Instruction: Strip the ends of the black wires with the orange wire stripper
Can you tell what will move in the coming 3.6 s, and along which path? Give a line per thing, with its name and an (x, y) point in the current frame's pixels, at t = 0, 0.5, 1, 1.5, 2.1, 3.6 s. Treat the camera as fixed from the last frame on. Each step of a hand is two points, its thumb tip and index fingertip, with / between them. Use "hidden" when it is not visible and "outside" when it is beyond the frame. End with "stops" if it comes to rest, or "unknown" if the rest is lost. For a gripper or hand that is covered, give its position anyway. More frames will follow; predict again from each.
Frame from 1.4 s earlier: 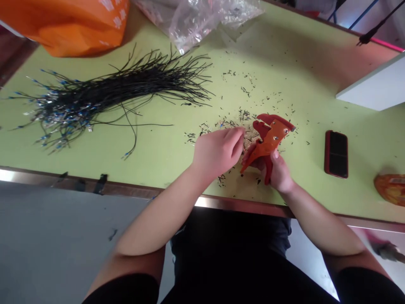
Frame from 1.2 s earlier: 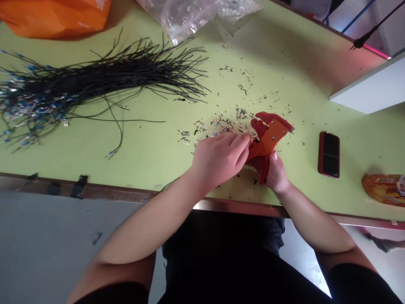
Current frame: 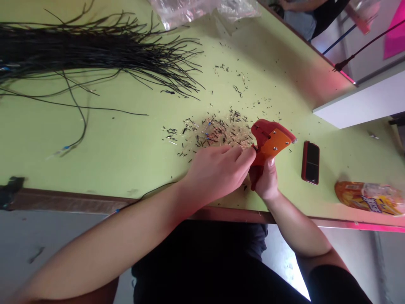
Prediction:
orange wire stripper: (268, 146) (269, 148) (278, 145) (269, 157) (260, 157) (321, 145)
single black wire: (161, 187) (162, 187) (206, 159) (240, 137) (237, 140) hidden
left hand: (242, 156)/(242, 163) (242, 159)/(244, 164) (240, 147)/(242, 151) (232, 140)/(232, 143) (232, 141)/(227, 144) (226, 129)/(226, 130)
right hand: (271, 155)/(247, 148) (265, 156)/(242, 160) (299, 147)/(257, 159) (289, 158)/(250, 174) (269, 161)/(244, 171) (324, 142)/(295, 150)

